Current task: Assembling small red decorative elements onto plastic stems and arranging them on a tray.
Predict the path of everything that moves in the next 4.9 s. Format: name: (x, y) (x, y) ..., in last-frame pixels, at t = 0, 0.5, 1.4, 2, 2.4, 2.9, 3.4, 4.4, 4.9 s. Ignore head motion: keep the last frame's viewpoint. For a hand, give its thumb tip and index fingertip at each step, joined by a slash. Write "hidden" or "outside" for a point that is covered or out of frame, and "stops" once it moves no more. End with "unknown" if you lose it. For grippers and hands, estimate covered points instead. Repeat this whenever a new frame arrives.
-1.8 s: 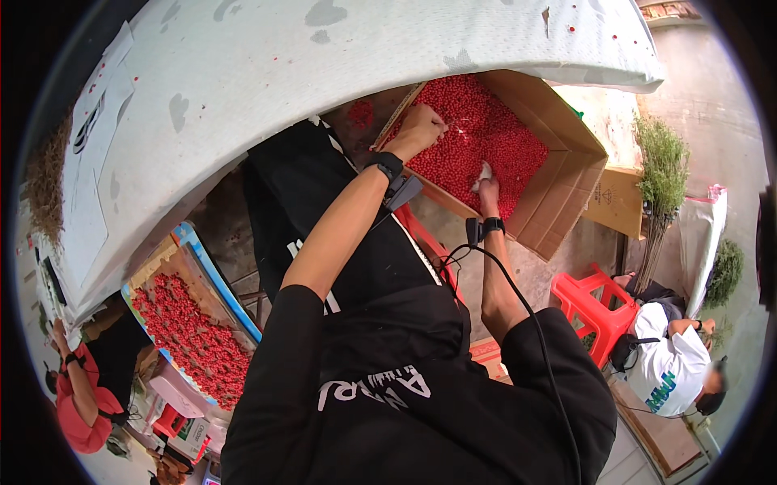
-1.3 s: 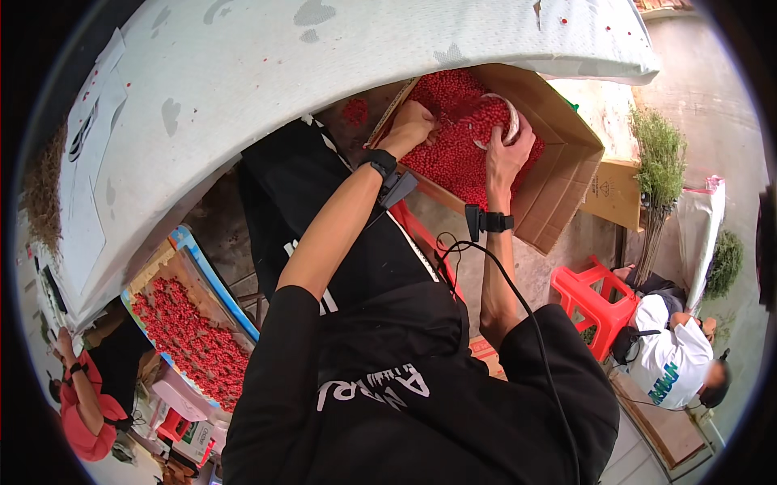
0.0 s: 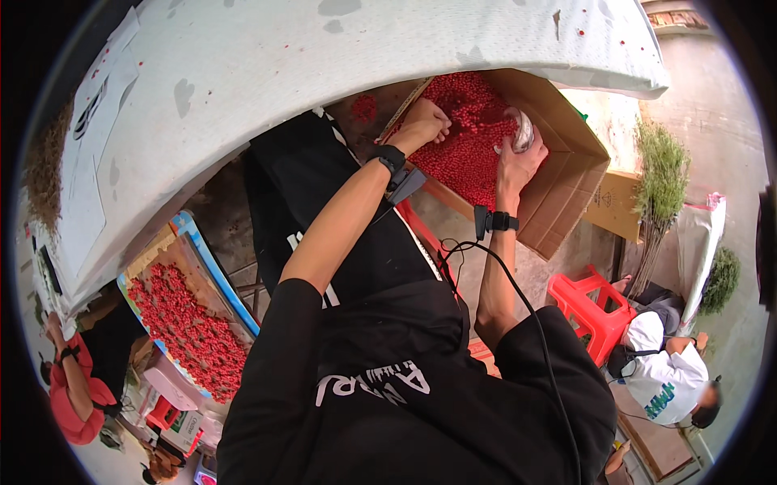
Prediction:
small white scoop bowl: (520, 130) (485, 182) (494, 182) hidden hidden hidden hidden hidden (459, 218)
branched stem for red berries: (465, 121) (475, 125) (269, 214) (220, 325) (212, 317) (212, 317) (212, 317) hidden hidden
branched stem for red berries: hidden hidden hidden hidden hidden hidden hidden (72, 253) (81, 234)
left hand: (452, 122)/(449, 128) (462, 127)/(460, 131) (299, 221)/(316, 207) (242, 319)/(243, 308) (233, 295)/(233, 286) (235, 295)/(234, 286) (235, 284)/(235, 269) (88, 173)/(94, 171) (85, 245)/(84, 247)
right hand: (509, 137)/(534, 129) (491, 182)/(503, 177) (494, 165)/(507, 151) (456, 129)/(461, 121) (487, 127)/(493, 121) (512, 143)/(518, 140) (502, 153)/(506, 151) outside outside

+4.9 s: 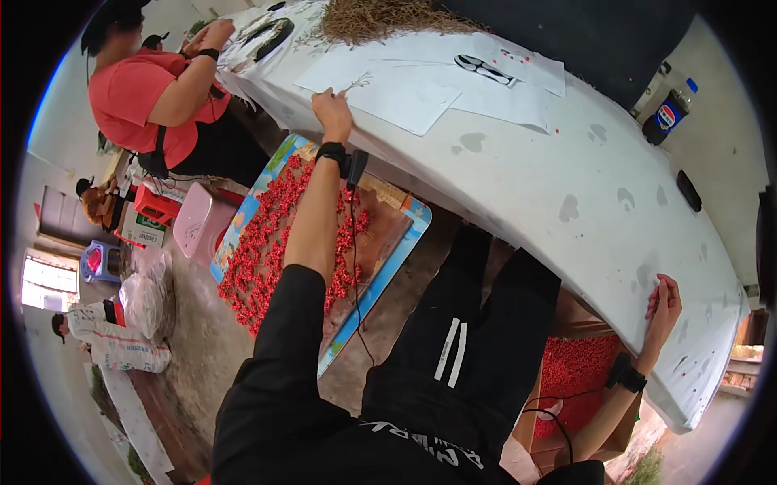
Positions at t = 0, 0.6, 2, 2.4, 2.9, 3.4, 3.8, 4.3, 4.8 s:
small white scoop bowl: (551, 410) (551, 410) (543, 400) (592, 387) (602, 382) (558, 402) (582, 388) (604, 384) (559, 404)
branched stem for red berries: (356, 84) (394, 68) (580, 360) (573, 358) (577, 363) (584, 369) (576, 360) (579, 363) (584, 368)
left hand: (342, 91)/(337, 88) (391, 92)/(392, 92) (571, 356)/(563, 359) (568, 353)/(559, 356) (572, 356)/(563, 359) (576, 361)/(569, 361) (568, 355)/(561, 356) (569, 355)/(563, 357) (573, 363)/(570, 359)
right hand: (664, 281)/(659, 276) (668, 288)/(662, 283) (545, 396)/(548, 392) (587, 390)/(594, 391) (593, 384)/(610, 392) (555, 395)/(553, 403) (574, 389)/(581, 389) (591, 386)/(609, 392) (553, 401)/(555, 409)

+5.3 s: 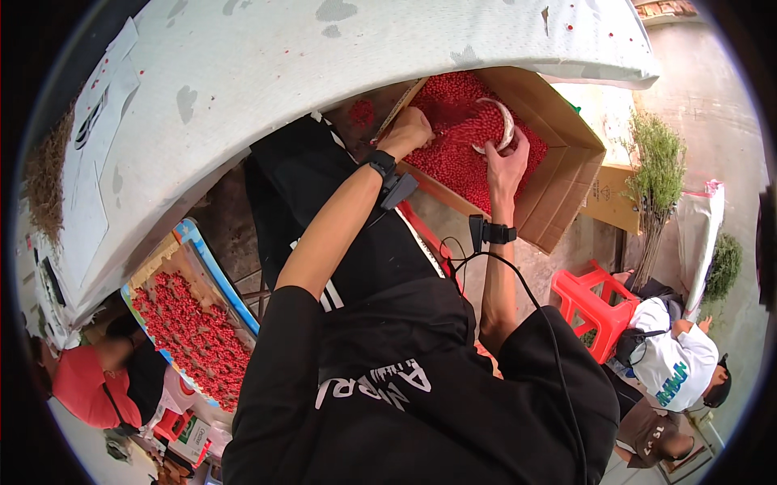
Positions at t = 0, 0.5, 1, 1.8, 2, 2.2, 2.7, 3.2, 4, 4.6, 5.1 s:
small white scoop bowl: (495, 125) (498, 146) (490, 139) (495, 160) (483, 170) (481, 169) (482, 169) (500, 171) hidden hidden hidden
branched stem for red berries: (447, 129) (456, 127) (447, 124) (463, 130) (465, 133) (458, 129) (460, 125) (261, 216) (215, 303) stops
left hand: (431, 134)/(427, 140) (443, 129)/(440, 137) (437, 130)/(432, 137) (444, 135)/(440, 140) (444, 138)/(440, 141) (442, 138)/(440, 141) (444, 135)/(445, 139) (299, 228)/(313, 216) (231, 294)/(231, 284) (235, 295)/(235, 286) (173, 312)/(184, 298)
right hand: (489, 139)/(512, 128) (494, 154)/(516, 151) (488, 150)/(501, 146) (496, 165)/(505, 166) (482, 176)/(489, 178) (476, 176)/(483, 177) (477, 174)/(482, 174) (488, 167)/(487, 164) (513, 160)/(529, 157) (571, 168)/(587, 165) (481, 132)/(482, 124)

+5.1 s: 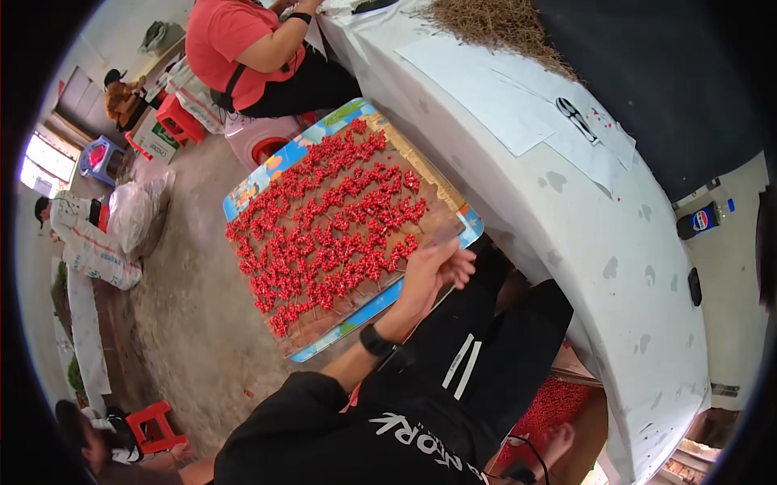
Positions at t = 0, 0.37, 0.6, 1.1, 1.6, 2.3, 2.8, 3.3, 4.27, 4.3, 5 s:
left hand: (452, 243)/(465, 258) (590, 175)/(586, 187) (594, 176)/(591, 179) (588, 162)/(583, 171) (585, 148)/(580, 158) (582, 152)/(584, 160) (589, 152)/(582, 166) (594, 164)/(583, 154) (595, 167)/(584, 154) (596, 167)/(585, 154) (588, 155)/(577, 148)
right hand: (559, 425)/(562, 422) (679, 362)/(678, 352) (681, 327)/(680, 318) (681, 327)/(680, 317) (681, 330)/(680, 319) stops

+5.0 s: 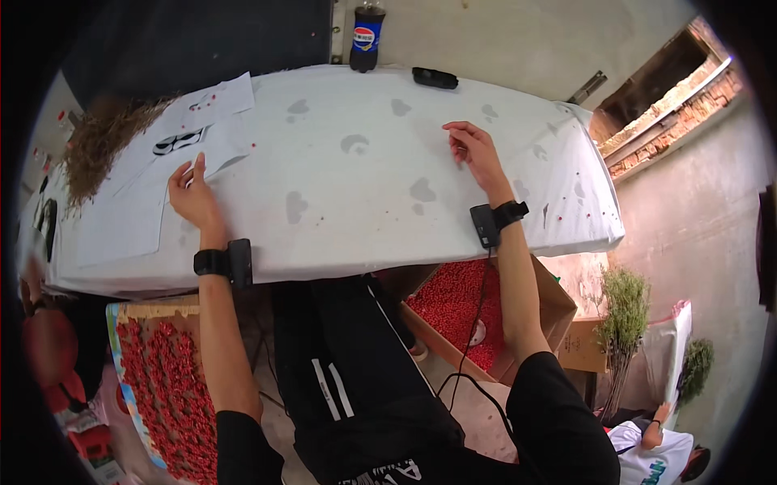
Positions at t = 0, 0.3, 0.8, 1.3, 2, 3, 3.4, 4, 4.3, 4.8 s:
small white scoop bowl: (476, 332) (476, 332) (476, 332) (476, 332) (476, 332) (476, 332) (476, 332) (467, 330) (471, 328) (494, 296)
branched stem for red berries: hidden hidden hidden (87, 239) (91, 240) (298, 242) (494, 308) (483, 289) (481, 291) (468, 291)
left hand: (200, 156)/(191, 163) (209, 155)/(194, 162) (211, 156)/(200, 163) (215, 158)/(207, 162) (90, 259)/(84, 263) (293, 282)/(292, 274) (461, 313)/(459, 309) (464, 301)/(460, 303) (462, 300)/(458, 300) (452, 297)/(448, 297)
right hand: (456, 131)/(447, 130) (457, 131)/(448, 130) (460, 130)/(451, 129) (465, 129)/(456, 125) (466, 125)/(458, 120) (500, 143)/(490, 134) (495, 305)/(490, 305) (461, 330)/(461, 328) (463, 320)/(467, 314) (492, 302)/(508, 296)

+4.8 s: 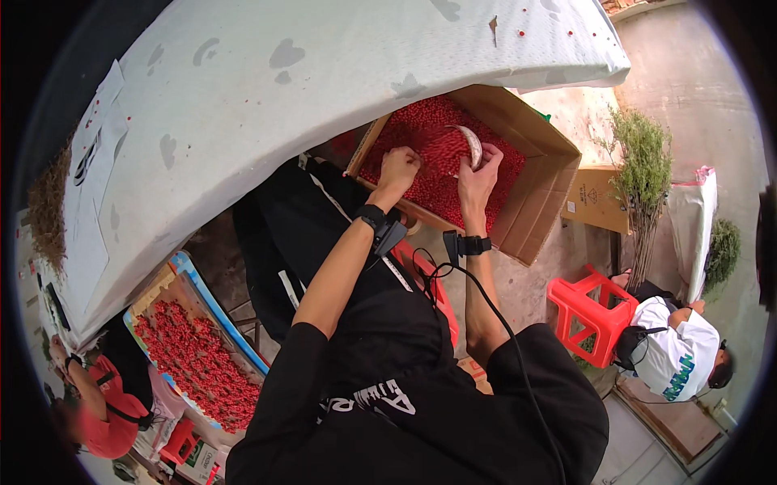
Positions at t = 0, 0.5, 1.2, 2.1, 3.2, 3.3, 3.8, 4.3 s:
small white scoop bowl: (465, 148) (522, 185) (470, 136) (472, 155) (472, 146) (479, 143) (470, 188) (471, 190)
branched stem for red berries: (431, 148) (485, 147) (430, 148) (428, 150) (425, 147) (426, 148) (432, 148) (387, 197)
left hand: (417, 158)/(414, 158) (438, 156)/(439, 161) (414, 153)/(408, 153) (415, 161)/(410, 160) (410, 156)/(406, 156) (412, 155)/(408, 156) (414, 154)/(412, 162) (387, 199)/(392, 194)
right hand: (467, 156)/(487, 144) (485, 183)/(500, 172) (469, 153)/(490, 132) (473, 171)/(485, 146) (467, 161)/(488, 139) (474, 158)/(496, 140) (469, 193)/(482, 187) (471, 189)/(474, 173)

